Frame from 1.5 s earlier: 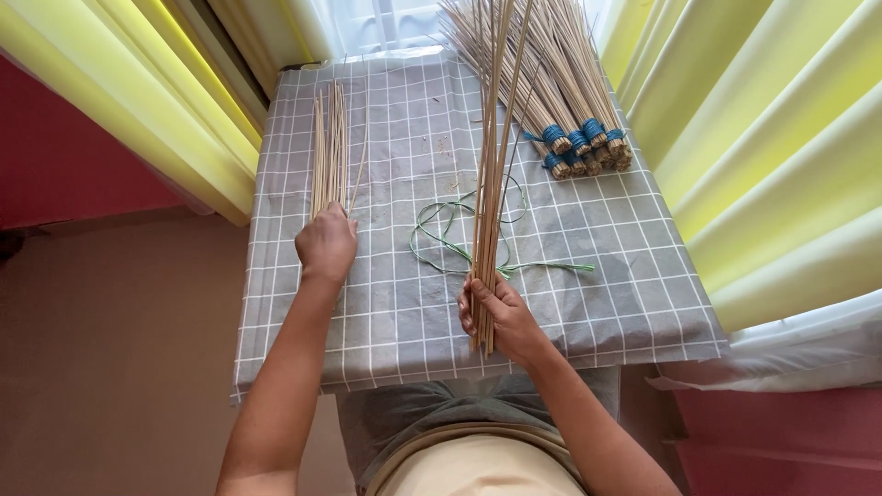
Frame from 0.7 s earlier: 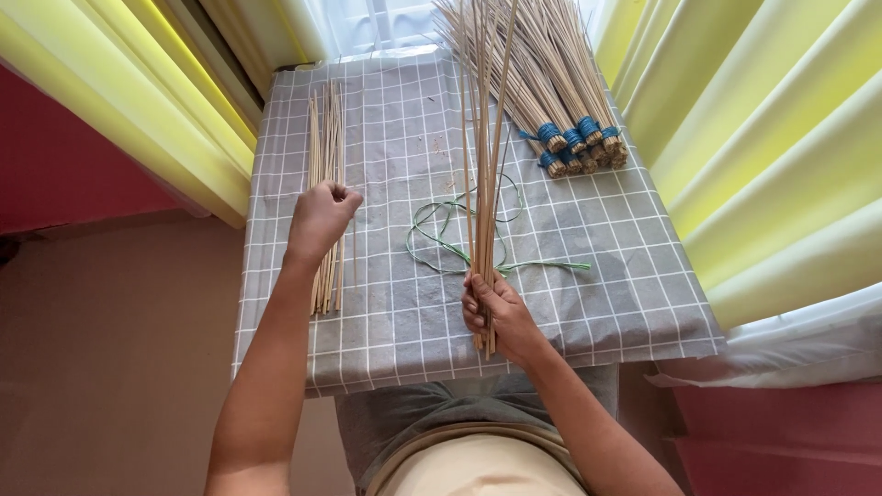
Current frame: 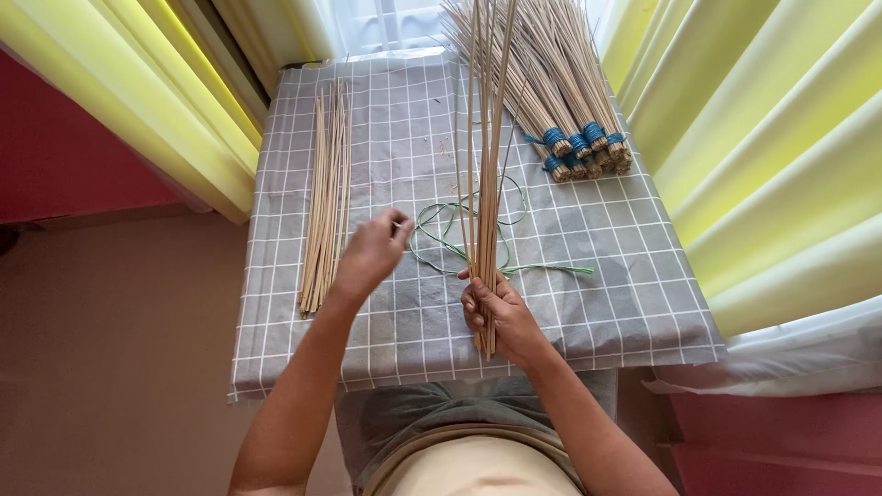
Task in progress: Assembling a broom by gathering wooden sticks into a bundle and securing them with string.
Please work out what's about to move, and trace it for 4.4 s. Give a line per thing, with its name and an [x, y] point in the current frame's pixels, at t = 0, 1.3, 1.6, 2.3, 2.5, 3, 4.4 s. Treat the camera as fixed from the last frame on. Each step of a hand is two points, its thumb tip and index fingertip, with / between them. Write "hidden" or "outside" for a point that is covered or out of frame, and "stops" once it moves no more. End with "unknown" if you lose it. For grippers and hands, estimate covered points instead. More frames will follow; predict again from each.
thin wooden stick: hidden hidden hidden [376, 197] [441, 205] [454, 200] hidden
left hand: [414, 229]/[410, 231] [461, 252]/[460, 253] [342, 226]/[324, 228] [379, 213]/[373, 220] [446, 238]/[448, 241] [361, 223]/[352, 229] [363, 226]/[353, 233]

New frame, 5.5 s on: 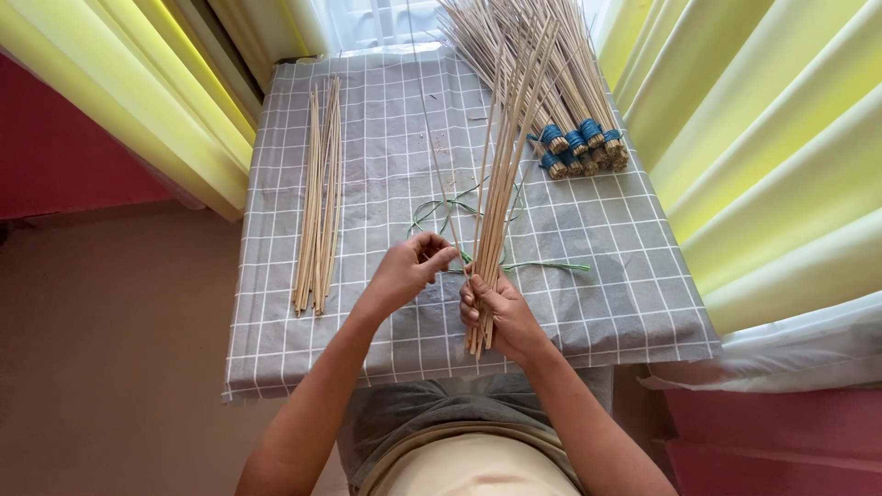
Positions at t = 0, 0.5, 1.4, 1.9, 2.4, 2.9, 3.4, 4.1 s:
thin wooden stick: hidden hidden hidden hidden [427, 220] [465, 192] [459, 188] hidden
thin wooden stick: hidden hidden hidden hidden hidden hidden [352, 202] [439, 183]
left hand: [453, 251]/[451, 254] [338, 228]/[327, 234] [444, 255]/[438, 257] [335, 227]/[325, 236] [426, 237]/[430, 240] [403, 243]/[389, 252] [351, 233]/[347, 241] [447, 256]/[443, 260]

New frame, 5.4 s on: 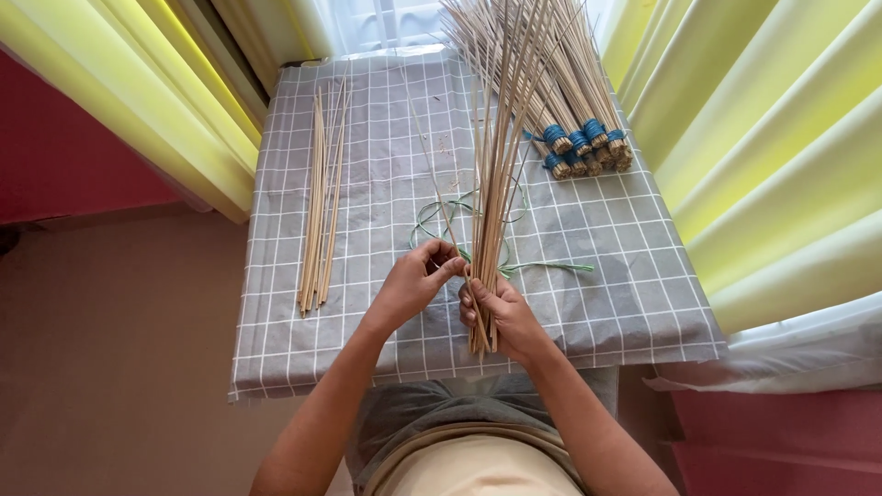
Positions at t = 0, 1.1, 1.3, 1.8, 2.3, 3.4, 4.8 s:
thin wooden stick: hidden [444, 188] [470, 181] [466, 177] [455, 176] hidden hidden
thin wooden stick: hidden hidden hidden hidden [349, 188] [458, 182] hidden
left hand: [464, 258]/[458, 263] [457, 266]/[458, 264] [466, 263]/[465, 261] [347, 226]/[341, 232] [347, 231]/[343, 235] [332, 236]/[317, 240] [353, 228]/[343, 236]

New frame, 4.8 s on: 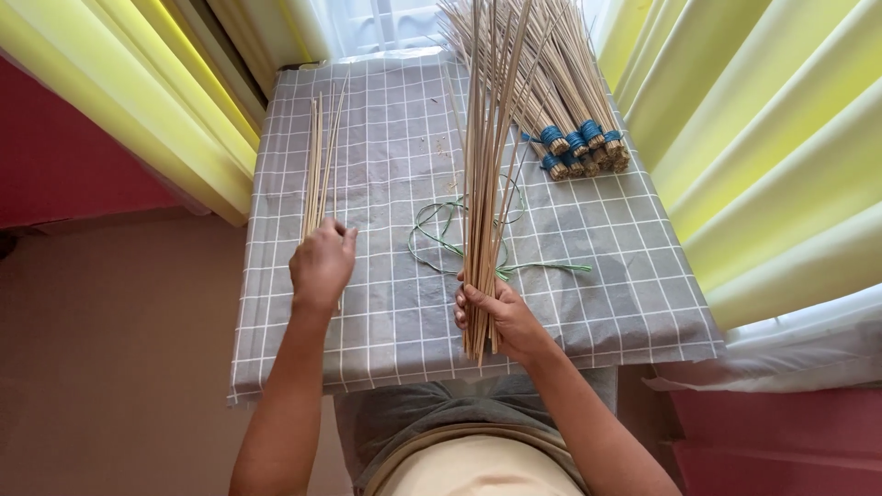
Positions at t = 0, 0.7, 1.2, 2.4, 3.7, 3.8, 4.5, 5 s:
thin wooden stick: hidden [433, 227] [458, 221] hidden hidden hidden hidden hidden
thin wooden stick: hidden hidden hidden hidden [355, 200] [382, 201] hidden hidden
left hand: [351, 230]/[342, 238] [431, 253]/[435, 253] [449, 258]/[444, 261] [465, 267]/[467, 263] [355, 234]/[350, 232] [381, 241]/[379, 237] [366, 228]/[359, 231] [317, 240]/[311, 245]

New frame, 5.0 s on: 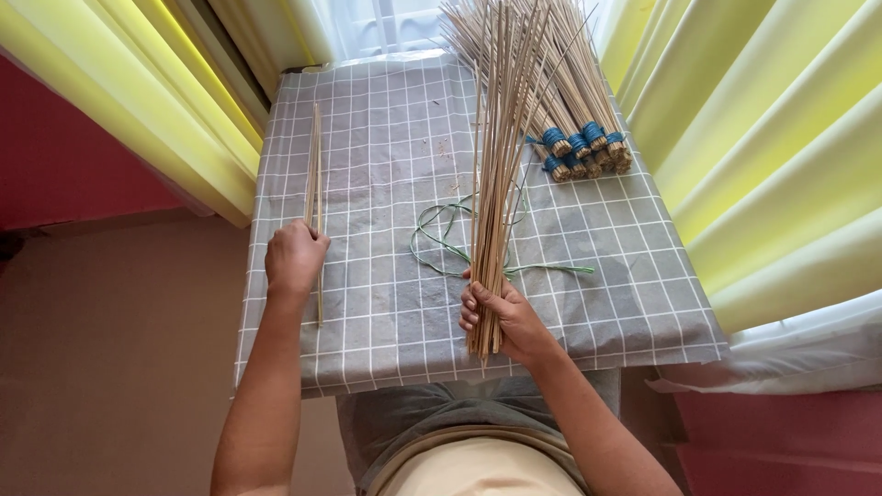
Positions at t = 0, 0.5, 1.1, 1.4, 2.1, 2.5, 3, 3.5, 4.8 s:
few thin wooden sticks: [317, 207] [375, 202] [455, 192] [449, 192] hidden hidden hidden hidden hidden
thin wooden stick: hidden hidden [307, 211] [307, 211] [313, 217] [356, 219] [363, 212] [401, 210] hidden
left hand: [320, 240]/[313, 245] [376, 234]/[377, 234] [461, 258]/[456, 248] [465, 259]/[458, 248] [315, 235]/[304, 238] [355, 245]/[348, 241] [374, 238]/[368, 233] [414, 243]/[411, 235] [371, 234]/[360, 242]

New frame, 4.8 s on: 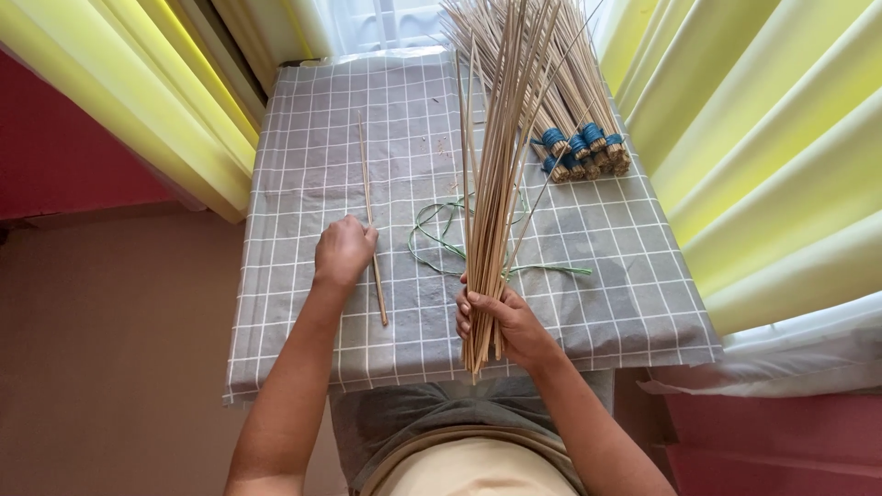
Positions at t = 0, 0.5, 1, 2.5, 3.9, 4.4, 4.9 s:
bundle of thin wooden sticks: [493, 196] [487, 193] [486, 198] [305, 118] [319, 120] [324, 118] [336, 121]
thin wooden stick: [371, 220] [443, 216] hidden hidden hidden hidden hidden
left hand: [369, 232]/[358, 240] [446, 243]/[448, 245] [456, 244]/[458, 244] [369, 168]/[362, 151] [376, 167]/[374, 199] [388, 170]/[380, 205] [394, 192]/[384, 219]
right hand: [470, 296]/[461, 278] [461, 294]/[455, 284] [461, 299]/[449, 284] [356, 272]/[356, 214] [366, 264]/[376, 256] [366, 263]/[385, 260] [378, 270]/[389, 265]

